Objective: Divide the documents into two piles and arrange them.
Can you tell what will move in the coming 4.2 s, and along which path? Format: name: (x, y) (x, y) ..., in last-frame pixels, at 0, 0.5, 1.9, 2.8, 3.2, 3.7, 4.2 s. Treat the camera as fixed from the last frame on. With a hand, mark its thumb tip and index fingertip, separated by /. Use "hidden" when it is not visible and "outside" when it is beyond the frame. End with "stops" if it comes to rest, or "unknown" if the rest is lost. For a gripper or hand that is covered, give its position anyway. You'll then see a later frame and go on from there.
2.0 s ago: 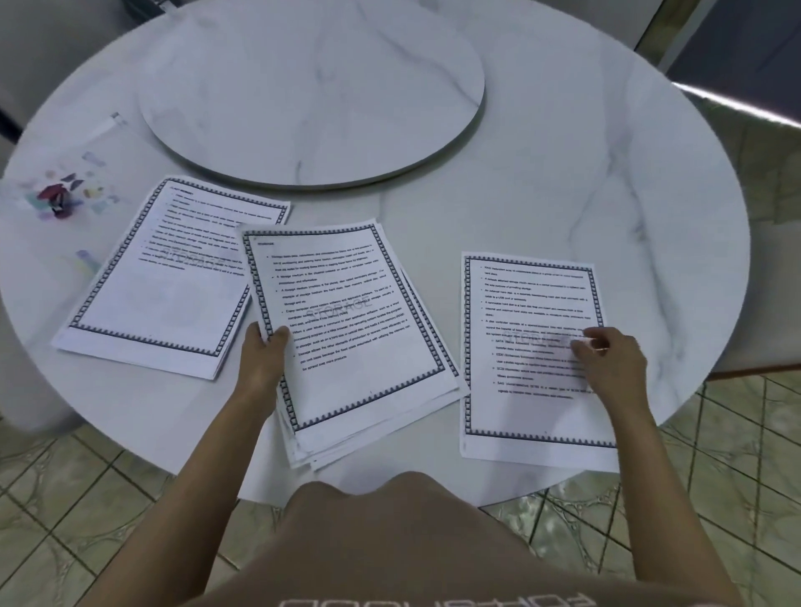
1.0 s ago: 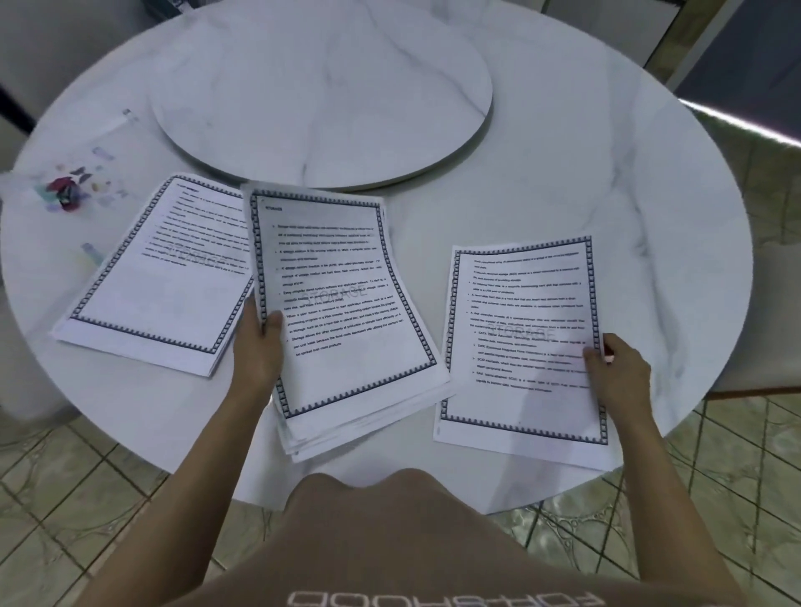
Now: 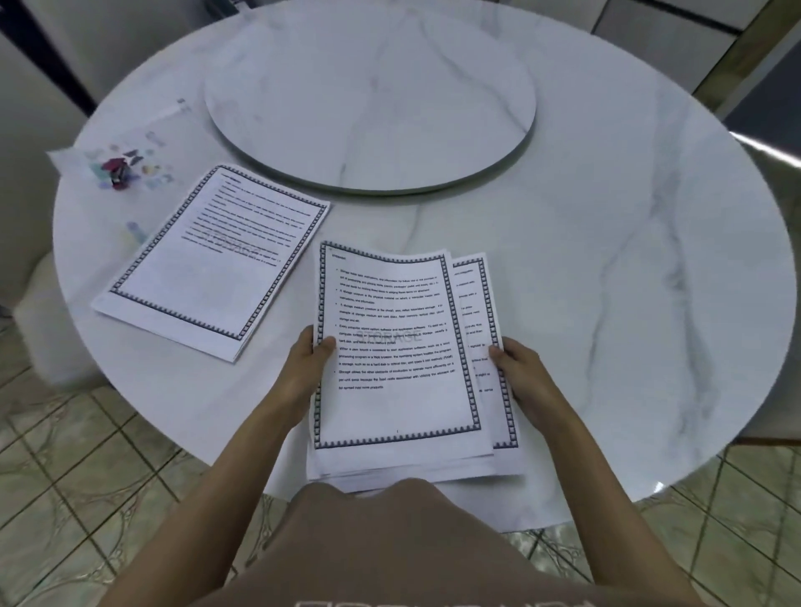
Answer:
paper stack headed "Storage": (393, 348) (407, 338) (429, 260) (436, 337) (457, 235) (448, 259) (444, 317)
left hand: (331, 334)/(337, 320) (353, 316)/(346, 297) (361, 296)/(353, 275) (369, 338)/(369, 324) (370, 263)/(369, 251) (371, 290)/(375, 292) (382, 328)/(386, 328)
right hand: (488, 343)/(473, 340) (461, 328)/(453, 317) (478, 304)/(481, 292) (497, 357)/(493, 349) (508, 293)/(511, 289) (485, 309)/(491, 287) (509, 339)/(506, 338)

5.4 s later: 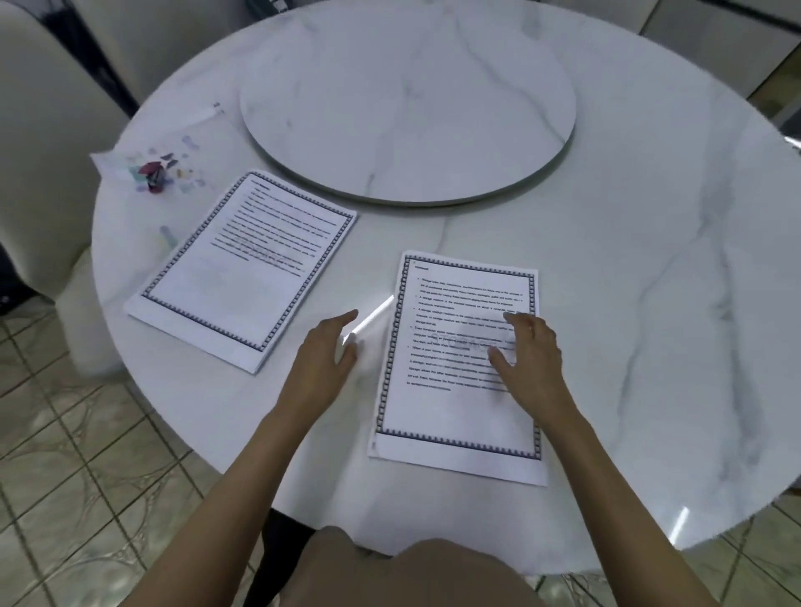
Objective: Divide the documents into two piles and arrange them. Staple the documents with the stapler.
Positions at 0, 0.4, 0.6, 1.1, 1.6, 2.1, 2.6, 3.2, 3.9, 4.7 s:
small red stapler: (153, 175) (153, 175) (153, 175) (153, 175) (153, 175) (149, 170) (129, 174) (238, 190) (553, 336) (569, 359)
left hand: (356, 337)/(355, 305) (259, 303)/(270, 269) (202, 296)/(216, 264) (137, 239)/(146, 206) (101, 201)/(113, 177) (99, 194)/(113, 171) (105, 188)/(116, 161) (189, 199)/(202, 177) (351, 293)/(361, 286) (378, 305)/(370, 303)
right hand: (491, 347)/(506, 311) (349, 307)/(372, 273) (283, 305)/(306, 271) (231, 281)/(248, 248) (186, 208)/(204, 187) (148, 156)/(164, 173) (127, 172)/(143, 180) (246, 194)/(250, 195) (557, 343)/(563, 340) (511, 355)/(544, 356)

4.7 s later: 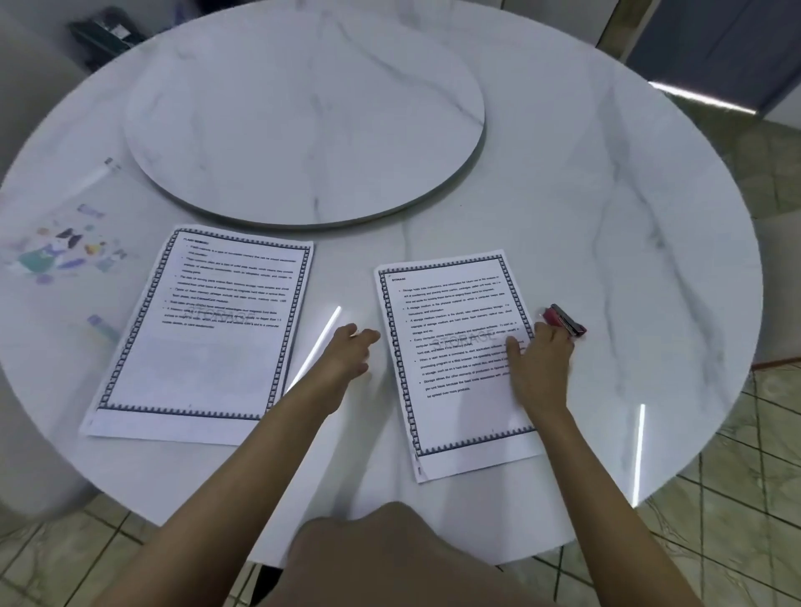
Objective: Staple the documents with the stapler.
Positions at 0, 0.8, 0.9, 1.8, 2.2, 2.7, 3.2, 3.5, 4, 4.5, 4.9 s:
paper stack headed "Storage": (466, 353) (458, 350) (455, 327) (442, 330) (436, 381) (427, 408) (419, 402) (413, 400) (409, 401) stops
small red stapler: (564, 322) (564, 322) (564, 322) (564, 322) (564, 322) (561, 323) (485, 287) (391, 278) (389, 278) (382, 281) (382, 280)
left hand: (376, 332)/(361, 331) (397, 317)/(400, 311) (399, 293)/(401, 283) (359, 250)/(368, 258) (361, 277)/(368, 282) (365, 300)/(369, 304) (360, 297)/(364, 295) (360, 298)/(364, 294) (359, 305)/(362, 292) (363, 302)/(368, 291) (367, 305)/(352, 300)
right hand: (512, 336)/(539, 328) (526, 321)/(530, 339) (533, 303)/(538, 323) (512, 327)/(505, 317) (499, 370)/(498, 363) (545, 337)/(570, 319) (467, 306)/(474, 284) (376, 296)/(379, 266) (375, 298)/(379, 267) (373, 301)/(369, 273) (375, 299)/(370, 274)

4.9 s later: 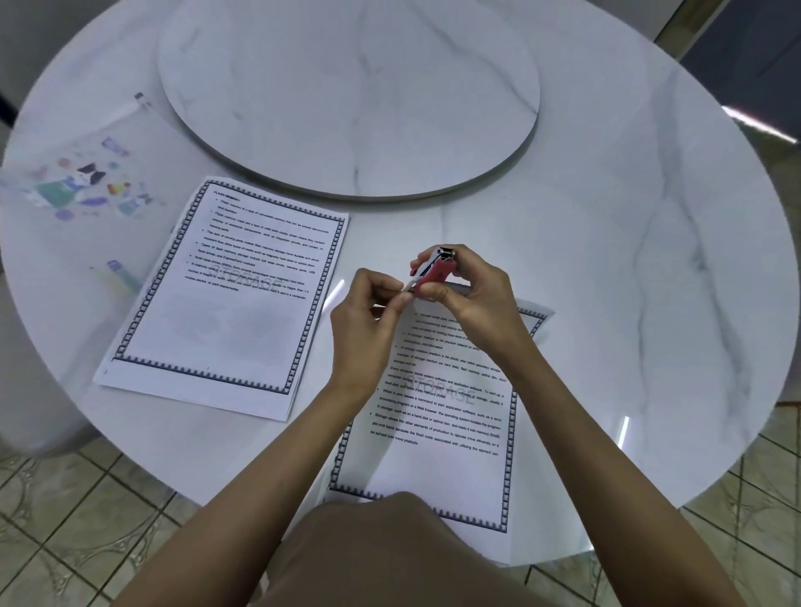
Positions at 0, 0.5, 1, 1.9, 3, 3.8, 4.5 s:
paper stack headed "Storage": (436, 400) (427, 404) (431, 408) (433, 409) (431, 407) (499, 379) (499, 379)
small red stapler: (434, 269) (427, 279) (432, 276) (440, 278) (485, 254) (538, 336) (436, 326)
left hand: (410, 293)/(399, 286) (410, 291)/(410, 290) (421, 299)/(418, 286) (417, 320)/(413, 316) (406, 310)/(407, 315) (425, 310)/(420, 286) (232, 275)/(240, 255)
right hand: (421, 288)/(420, 260) (416, 293)/(410, 257) (420, 290)/(416, 267) (421, 297)/(424, 276) (467, 261)/(468, 246) (515, 337)/(523, 323) (435, 329)/(450, 335)

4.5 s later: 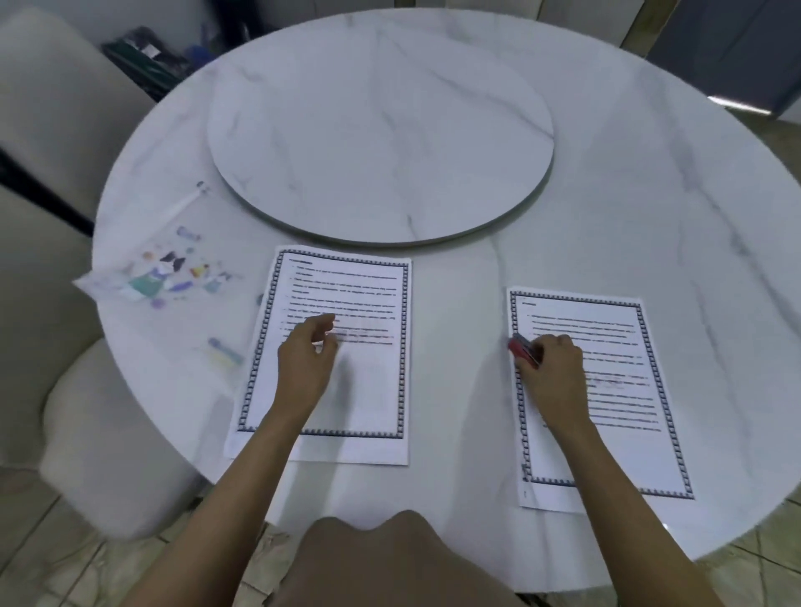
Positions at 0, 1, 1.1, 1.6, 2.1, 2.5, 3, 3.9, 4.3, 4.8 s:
paper stack headed "Flash Memory": (330, 343) (331, 347) (332, 347) (328, 346) (328, 348) (344, 363) (350, 377) (323, 369) stops
small red stapler: (526, 349) (509, 347) (509, 347) (509, 347) (515, 348) (500, 338) (375, 255) (318, 244) (319, 255) (316, 262)
left hand: (329, 333)/(330, 314) (275, 262)/(277, 267) (279, 256)/(278, 259) (279, 246)/(276, 244) (279, 238)/(277, 236) (297, 258)/(296, 254) (319, 277)/(316, 272) stops
right hand: (517, 352)/(531, 355) (390, 332)/(411, 322) (390, 332)/(412, 322) (392, 331)/(409, 317) (515, 364)/(537, 340) (497, 353)/(505, 338) (366, 277)/(373, 258) (316, 270)/(323, 252) (323, 285)/(322, 263) (320, 285)/(318, 265)

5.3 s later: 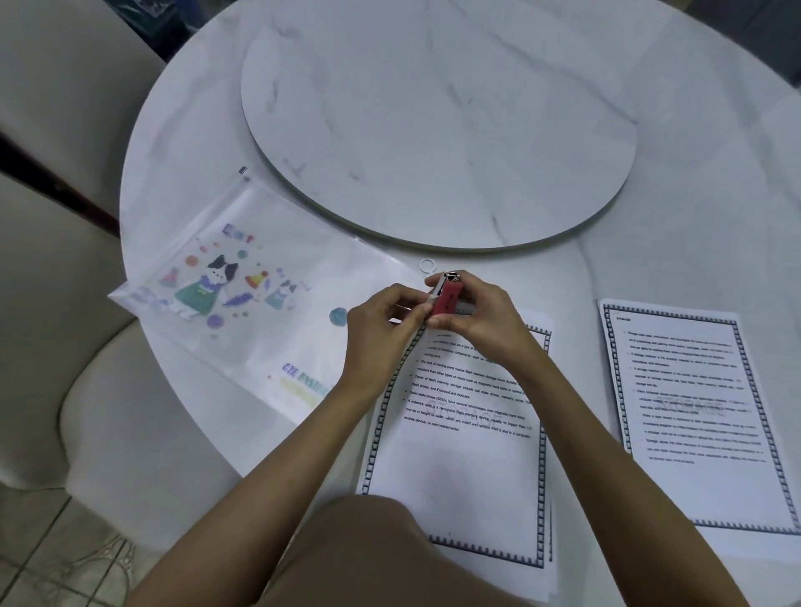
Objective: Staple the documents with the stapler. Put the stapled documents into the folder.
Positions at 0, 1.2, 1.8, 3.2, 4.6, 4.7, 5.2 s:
paper stack headed "Storage": (692, 411) (692, 411) (692, 411) (692, 411) (683, 413) (679, 410) outside
paper stack headed "Flash Memory": (463, 423) (465, 423) (462, 425) (490, 437) (555, 439) (549, 436) (569, 445)
small red stapler: (446, 295) (459, 294) (461, 286) (572, 317) (568, 299) stops
left hand: (430, 301)/(432, 301) (438, 328)/(429, 302) (421, 343)/(424, 345) (426, 393)/(429, 386) (490, 415)/(490, 404) (489, 416)/(479, 402) (507, 429)/(496, 410)
right hand: (425, 323)/(427, 284) (433, 318)/(440, 291) (436, 309)/(445, 285) (558, 331)/(572, 309) (723, 410)/(780, 408) (723, 411)/(761, 409) outside

